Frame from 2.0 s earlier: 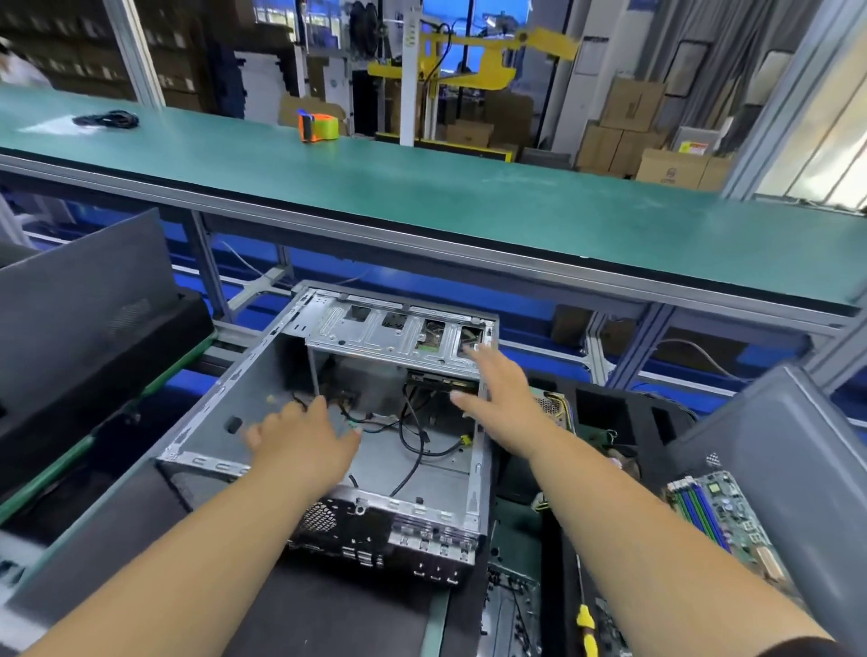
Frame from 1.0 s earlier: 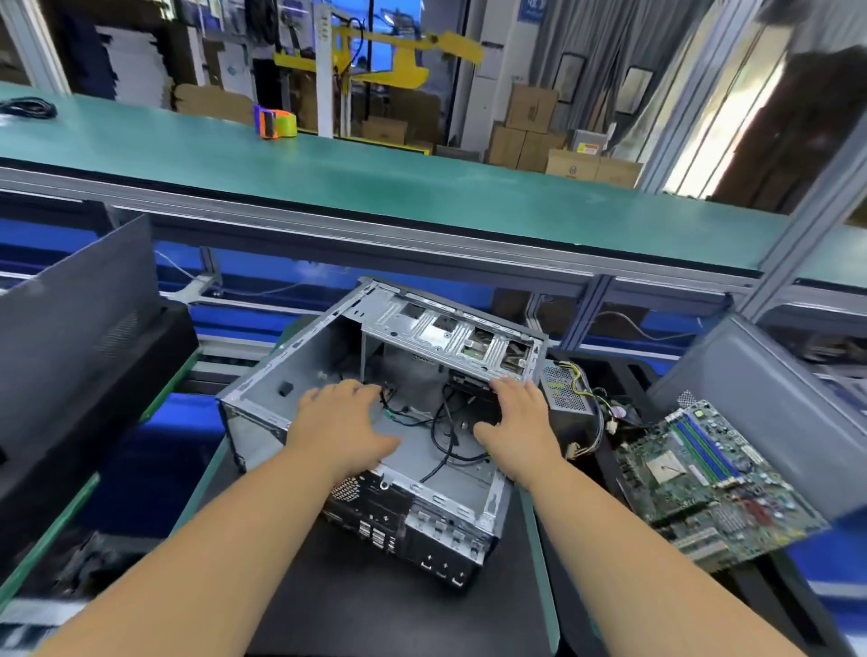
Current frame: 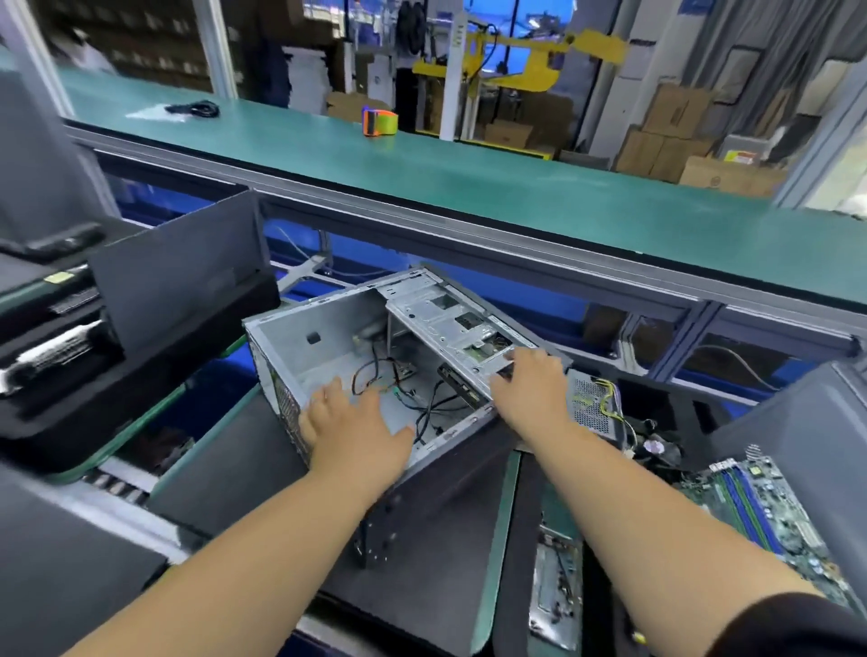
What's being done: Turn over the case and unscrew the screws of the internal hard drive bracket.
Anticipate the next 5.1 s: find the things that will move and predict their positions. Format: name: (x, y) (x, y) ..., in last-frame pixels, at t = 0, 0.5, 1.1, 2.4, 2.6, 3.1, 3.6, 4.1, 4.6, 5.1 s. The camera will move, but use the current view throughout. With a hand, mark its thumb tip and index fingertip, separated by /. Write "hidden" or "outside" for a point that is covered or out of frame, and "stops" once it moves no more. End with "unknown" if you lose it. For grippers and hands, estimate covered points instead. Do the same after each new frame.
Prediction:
open metal computer case: (400, 393) (409, 386) (399, 376) (357, 383) (357, 387) (385, 384) (395, 385) (386, 378) (363, 378) (358, 384)
left hand: (409, 420)/(379, 381) (408, 423)/(371, 398) (353, 396)/(342, 359) (286, 369)/(291, 334) (310, 382)/(292, 340) (364, 394)/(286, 373) (369, 376)/(312, 363) (358, 375)/(311, 349) (324, 366)/(305, 329) (322, 355)/(276, 322)
right hand: (496, 372)/(510, 354) (513, 364)/(530, 330) (493, 378)/(532, 350) (406, 409)/(482, 382) (437, 396)/(484, 362) (453, 357)/(469, 329) (438, 374)/(448, 338) (412, 377)/(442, 346) (369, 382)/(422, 365) (422, 354)/(460, 357)

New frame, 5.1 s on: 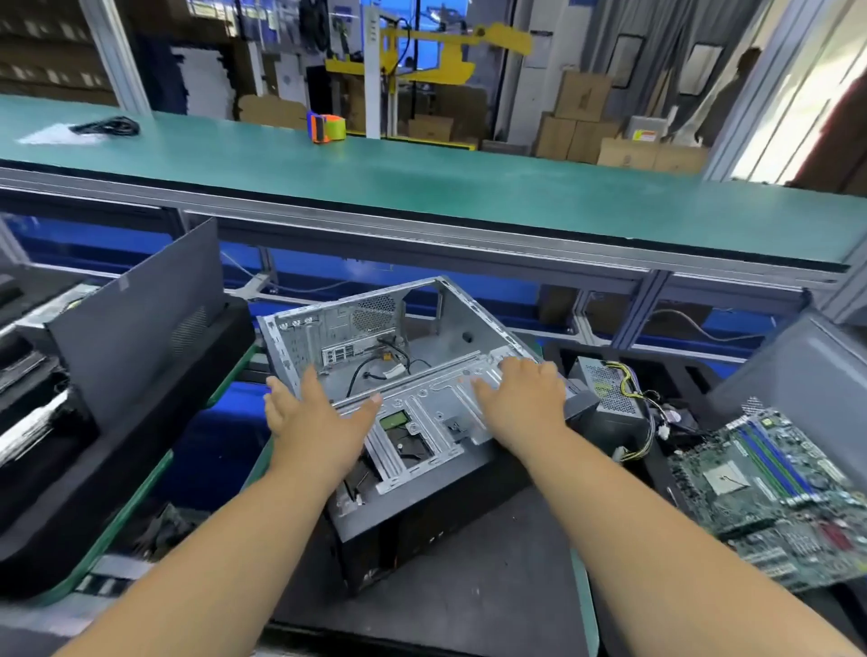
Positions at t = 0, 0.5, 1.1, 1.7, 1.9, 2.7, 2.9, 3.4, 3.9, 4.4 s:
open metal computer case: (417, 417) (428, 413) (434, 408) (431, 408) (436, 408) (443, 402) stops
yellow and black screwdriver: (698, 543) (698, 543) (698, 543) (698, 543) (698, 543) (699, 526) (698, 538) (708, 522) (635, 399) (496, 389)
left hand: (376, 394)/(308, 365) (458, 441)/(374, 392) (427, 443)/(382, 376) (399, 437)/(379, 365) (410, 427)/(383, 363) (668, 474)/(666, 449) (674, 474)/(676, 451) (670, 466)/(673, 445) (546, 423)/(550, 388) (407, 409)/(391, 346)
right hand: (476, 373)/(506, 369) (508, 376)/(530, 344) (524, 397)/(563, 372) (522, 422)/(576, 403) (525, 419)/(574, 402) (704, 531)/(716, 529) (689, 553)/(719, 540) (706, 531)/(723, 527) (641, 408)/(645, 401) (501, 400)/(501, 390)

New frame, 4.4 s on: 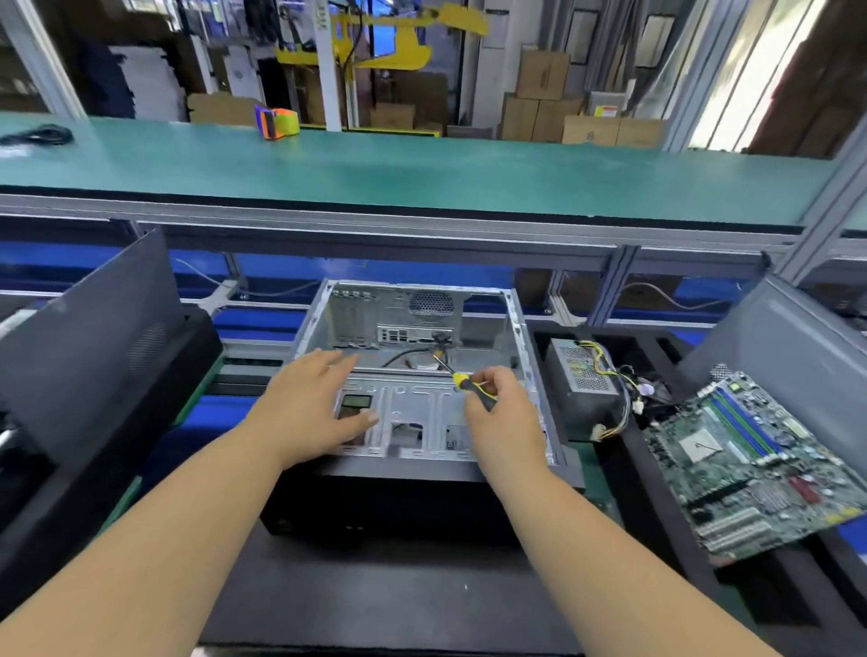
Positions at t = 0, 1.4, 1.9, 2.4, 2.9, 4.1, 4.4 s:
yellow and black screwdriver: (465, 382) (382, 332) (384, 333) (362, 329) (361, 325) (364, 327) (356, 328)
left hand: (376, 412)/(355, 348) (374, 393)/(377, 375) (375, 390)/(377, 377) (376, 389)/(373, 379) (379, 387)/(374, 378) (389, 385)/(376, 380) (384, 382)/(369, 381)
right hand: (471, 393)/(470, 383) (383, 305)/(392, 319) (387, 309)/(392, 319) (356, 306)/(348, 287) (362, 276)/(353, 305) (357, 281)/(355, 303) (369, 273)/(345, 297)

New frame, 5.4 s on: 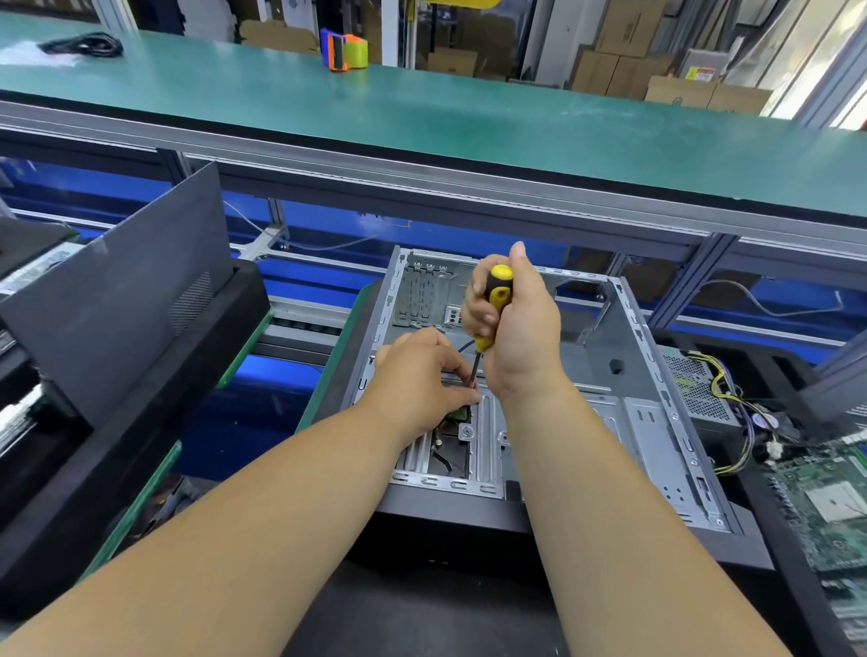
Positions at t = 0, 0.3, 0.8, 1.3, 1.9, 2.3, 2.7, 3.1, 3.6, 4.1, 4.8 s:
right hand: (504, 246)/(475, 288) (498, 254)/(491, 280) (486, 257)/(472, 284) (492, 258)/(463, 280) (480, 265)/(479, 284) (500, 256)/(465, 282) (482, 256)/(475, 285) (495, 251)/(469, 282) (483, 252)/(480, 282) (515, 251)/(477, 274) (501, 236)/(479, 296)

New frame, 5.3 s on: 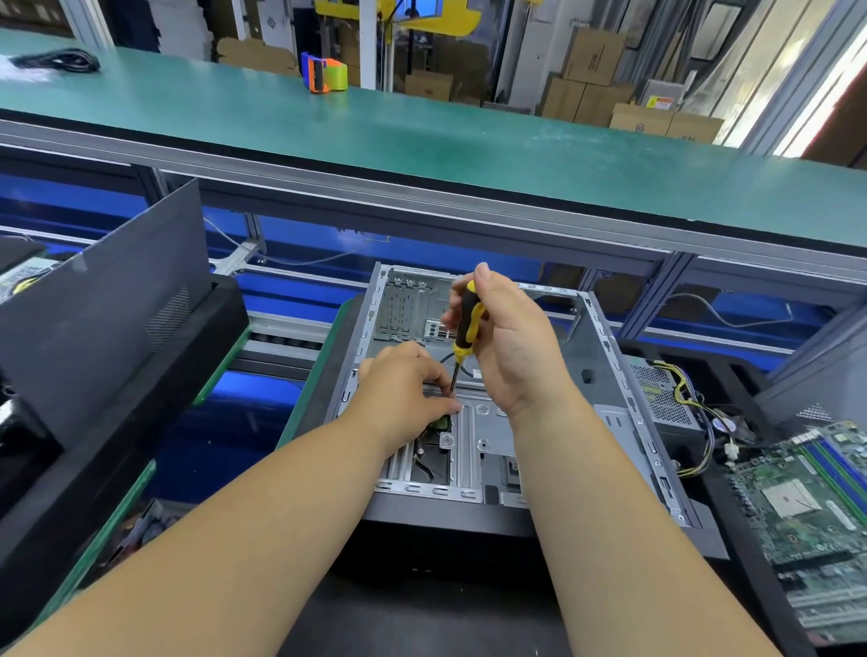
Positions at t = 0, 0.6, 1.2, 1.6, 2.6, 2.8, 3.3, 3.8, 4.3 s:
right hand: (474, 270)/(452, 290) (475, 263)/(458, 289) (497, 249)/(443, 288) (467, 271)/(467, 298) (465, 270)/(445, 296) (476, 272)/(463, 291) (512, 247)/(453, 303) (470, 275)/(447, 291) (475, 270)/(446, 293)

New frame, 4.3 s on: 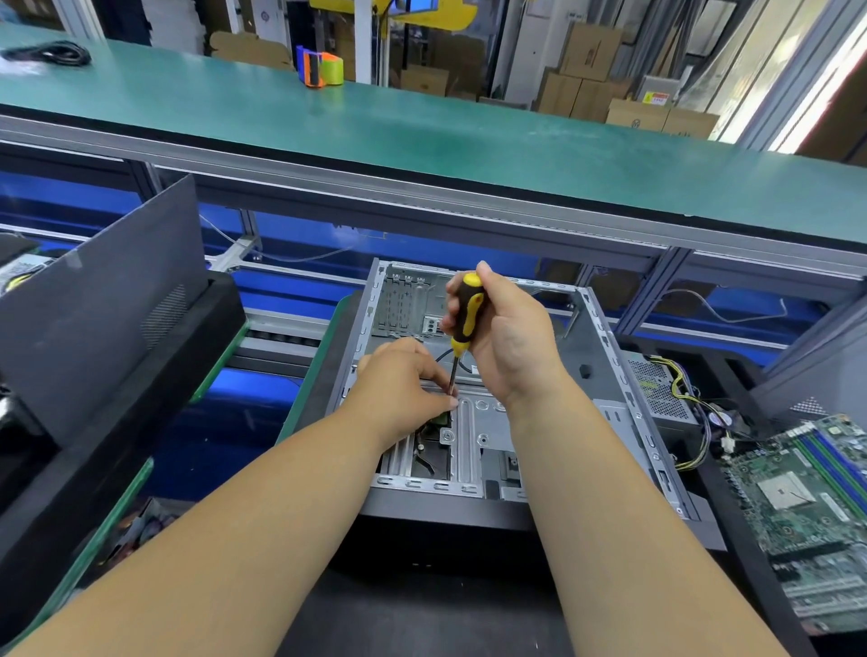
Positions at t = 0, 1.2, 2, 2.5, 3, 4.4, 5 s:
right hand: (475, 265)/(447, 288) (465, 270)/(447, 281) (470, 270)/(445, 290) (478, 263)/(449, 283) (476, 267)/(463, 292) (469, 277)/(443, 288) (500, 268)/(457, 293)

